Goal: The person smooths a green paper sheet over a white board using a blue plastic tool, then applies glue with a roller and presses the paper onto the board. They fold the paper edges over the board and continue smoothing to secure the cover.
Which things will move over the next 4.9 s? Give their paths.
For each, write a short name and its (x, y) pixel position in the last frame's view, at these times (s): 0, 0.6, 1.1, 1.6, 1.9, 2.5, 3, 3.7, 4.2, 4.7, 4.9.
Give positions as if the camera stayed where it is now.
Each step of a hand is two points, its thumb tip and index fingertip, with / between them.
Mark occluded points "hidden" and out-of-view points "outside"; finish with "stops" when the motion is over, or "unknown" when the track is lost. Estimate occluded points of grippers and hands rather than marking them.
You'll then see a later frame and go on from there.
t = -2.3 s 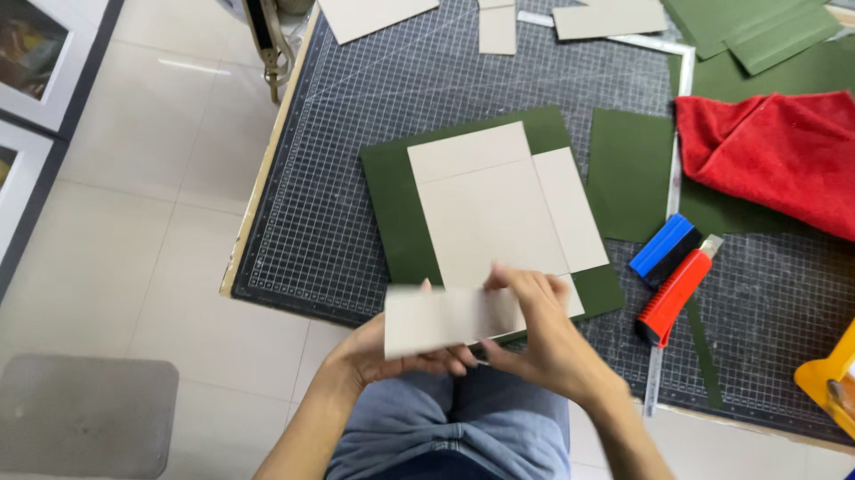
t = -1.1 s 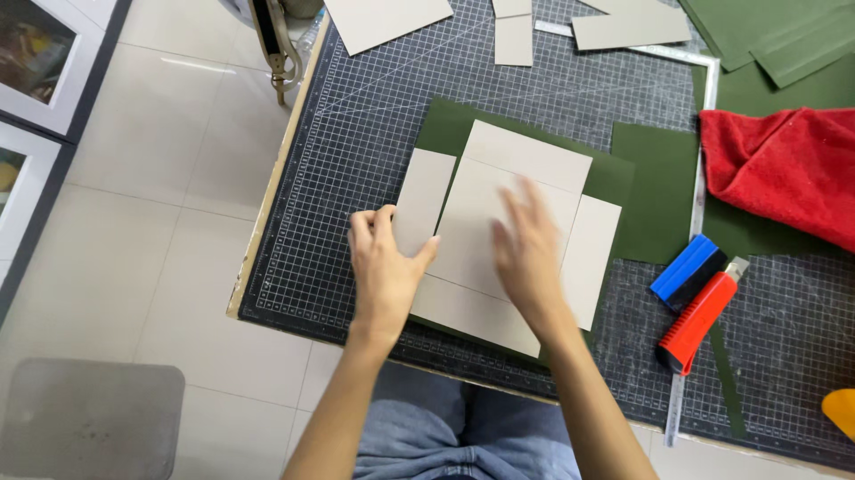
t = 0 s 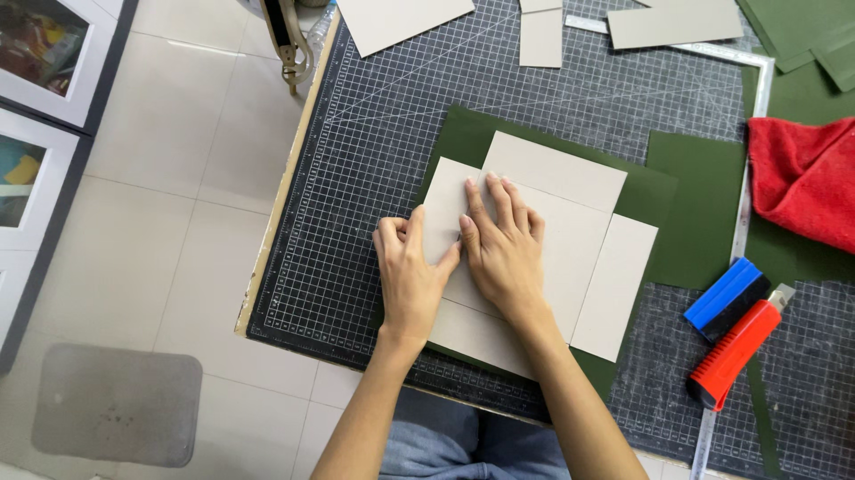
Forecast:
large green paper sheet with glued boards: (528, 253) (529, 254) (529, 263) (528, 259) (529, 260) (530, 259) (531, 253) (532, 254) (532, 254) (543, 295) (563, 334)
left hand: (457, 247)/(425, 208) (454, 260)/(422, 209) (433, 286)/(417, 236) (432, 291)/(414, 235) (432, 290)/(419, 242) (427, 289)/(420, 251) (466, 234)/(458, 231) (511, 227)/(485, 163) (492, 341)/(507, 307) (498, 378)/(521, 366) (538, 319)/(582, 309)
right hand: (464, 220)/(471, 183) (464, 221)/(472, 184) (463, 225)/(471, 189) (448, 231)/(473, 188) (446, 233)/(474, 188) (450, 234)/(475, 190) (568, 239)/(580, 209) (552, 267)/(595, 222) (655, 340)/(680, 313) (652, 384)/(673, 351) (716, 350)/(709, 341)

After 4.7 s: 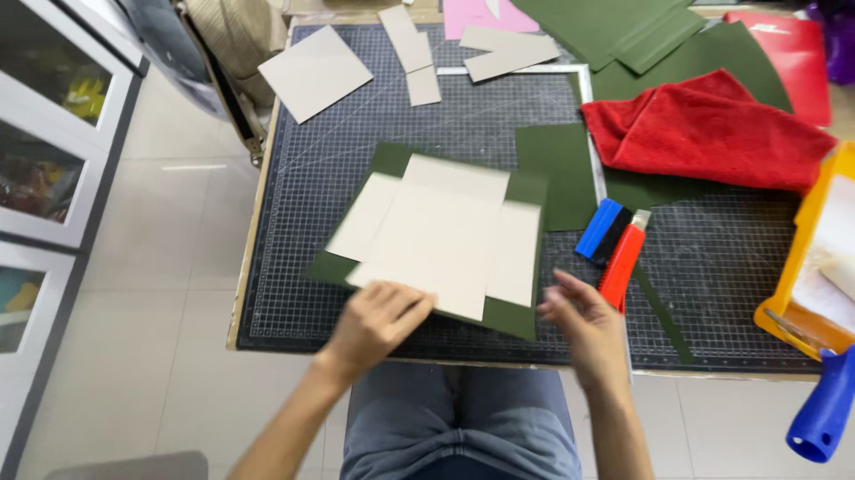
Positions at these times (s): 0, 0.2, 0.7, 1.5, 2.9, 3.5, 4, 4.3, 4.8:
large green paper sheet with glued boards: (438, 237) (412, 216) (415, 246) stops
blue plastic squeegee: (605, 232) (605, 232) (604, 222) (466, 179) (532, 257) (488, 170) (480, 172) (475, 172) (546, 297)
red utility knife: (623, 263) (623, 263) (673, 253) (667, 249) stops
left hand: (423, 306)/(435, 291) (397, 213)/(416, 197) (422, 200)/(421, 207) (430, 235)/(420, 203) (480, 272)/(491, 232) (475, 271)/(488, 231) (478, 270)/(484, 227) (476, 270)/(480, 228) (466, 264)/(468, 231)
right hand: (555, 301)/(567, 276) (593, 264)/(589, 261) (584, 220)/(634, 210) (474, 196)/(460, 164) (525, 265)/(535, 232) (487, 185)/(479, 157) (479, 181)/(461, 157) (481, 181)/(465, 160) (555, 317)/(529, 289)

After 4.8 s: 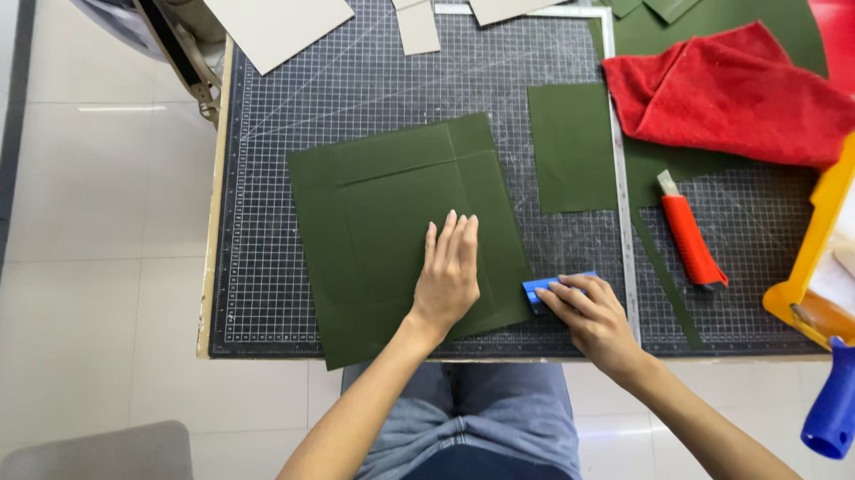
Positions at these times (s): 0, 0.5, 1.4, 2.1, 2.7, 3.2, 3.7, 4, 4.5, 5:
blue plastic squeegee: (557, 291) (516, 282) (463, 153) (419, 223) (305, 296) (283, 268) (259, 239) (311, 238) (281, 221) (317, 327)
left hand: (467, 253)/(470, 217) (466, 254)/(472, 217) (427, 245)/(427, 220) (316, 299)/(291, 284) (307, 309)/(281, 292) (306, 312)/(280, 297) (268, 255)/(272, 241) (311, 247)/(279, 216) (292, 233)/(262, 196) (319, 334)/(301, 293)
right hand: (565, 312)/(539, 284) (525, 308)/(500, 280) (465, 176)/(463, 145) (414, 232)/(407, 205) (319, 279)/(296, 254) (324, 292)/(303, 265) (283, 266)/(257, 241) (353, 243)/(348, 213) (348, 248)/(346, 214) (356, 244)/(352, 213)

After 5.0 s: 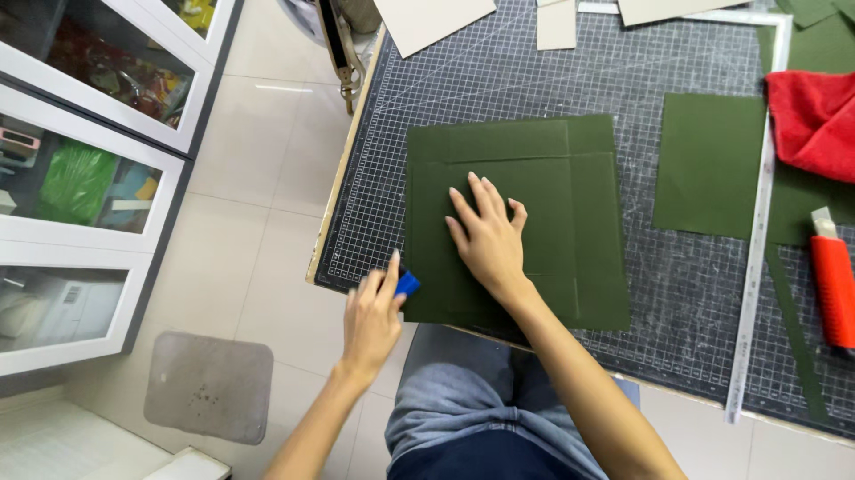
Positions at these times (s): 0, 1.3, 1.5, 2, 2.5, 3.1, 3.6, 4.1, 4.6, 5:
large green paper sheet with glued boards: (513, 220) (513, 220) (513, 220) (513, 220) (513, 220) (513, 220) (512, 229) (519, 196) (524, 209) (520, 211)
blue plastic squeegee: (402, 285) (428, 156) (429, 156) (375, 294) (410, 291) (506, 297) (655, 381) (612, 329) (482, 260) (453, 162)
left hand: (402, 292)/(396, 250) (428, 161)/(447, 131) (429, 161)/(447, 130) (387, 315)/(401, 292) (423, 310)/(436, 283) (500, 293)/(508, 264) (500, 165)/(488, 120) (439, 206)/(419, 203) (451, 242)/(420, 206) (451, 247)/(417, 201)
right hand: (452, 219)/(456, 190) (537, 199)/(542, 179) (537, 198)/(543, 178) (539, 198)/(544, 179) (542, 199)/(547, 180) (519, 279)/(526, 238) (638, 367)/(626, 341) (597, 331)/(620, 286) (486, 265)/(472, 236) (455, 174)/(445, 146)

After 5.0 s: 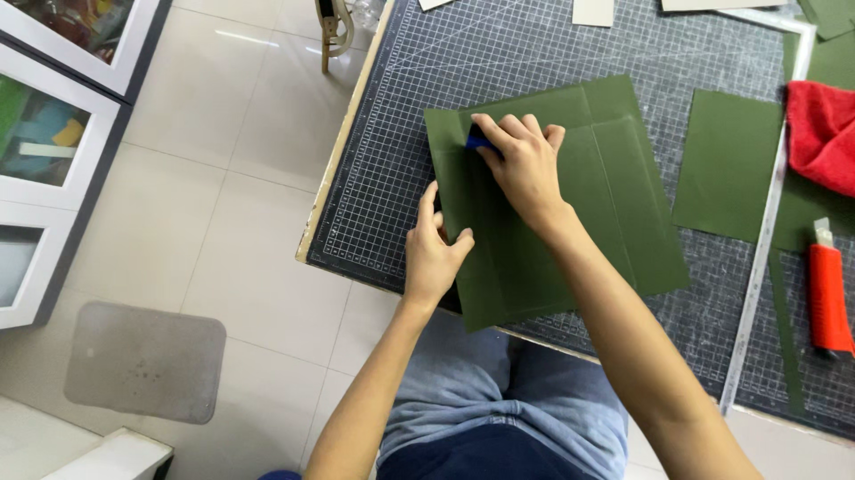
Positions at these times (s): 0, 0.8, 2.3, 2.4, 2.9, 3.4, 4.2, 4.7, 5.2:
large green paper sheet with glued boards: (552, 199) (551, 196) (566, 210) (598, 252) (602, 274) (602, 277) (600, 283) (598, 237) (554, 211)
blue plastic squeegee: (482, 137) (495, 218) (454, 170) (480, 245) (765, 336) (743, 393) (682, 443) (596, 408) (544, 296)
left hand: (470, 230)/(436, 177) (469, 238)/(450, 199) (446, 241)/(430, 200) (447, 243)/(433, 199) (666, 220)/(677, 196) (628, 221)/(663, 177) (622, 220)/(650, 185) (573, 218)/(586, 169) (451, 240)/(422, 202)
right hand: (481, 150)/(477, 118) (503, 226)/(495, 191) (465, 180)/(451, 148) (492, 240)/(476, 211) (741, 331)/(783, 304) (738, 384)/(765, 360) (691, 390)/(654, 398) (586, 350)/(588, 381) (550, 313)/(546, 288)

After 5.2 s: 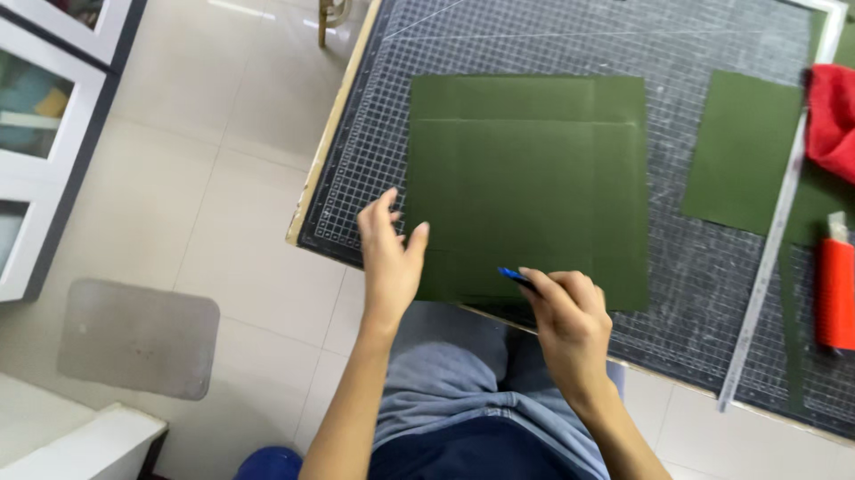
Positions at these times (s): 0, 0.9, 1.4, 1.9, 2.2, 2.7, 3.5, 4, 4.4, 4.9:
large green paper sheet with glued boards: (526, 192) (502, 169) (505, 174) (504, 181) (506, 187) (507, 184) (510, 181) (453, 170) (447, 194) (445, 185)
blue plastic squeegee: (521, 280) (475, 240) (478, 248) (478, 241) (471, 145) (471, 166) (456, 319) (674, 310) (693, 340) (661, 338)
left hand: (426, 229)/(393, 192) (422, 202)/(410, 204) (426, 204)/(409, 206) (426, 207)/(410, 210) (428, 208)/(411, 213) (427, 207)/(409, 211) (427, 208)/(410, 206) (523, 296)/(523, 292) (407, 143)/(385, 115) (398, 145)/(363, 92)
right hand: (528, 297)/(523, 272) (471, 285)/(448, 248) (472, 271)/(449, 234) (473, 259)/(449, 224) (471, 182)/(447, 147) (470, 176)/(440, 141) (491, 342)/(452, 307) (673, 318)/(680, 292) (688, 346)/(697, 320) (660, 344)/(665, 320)

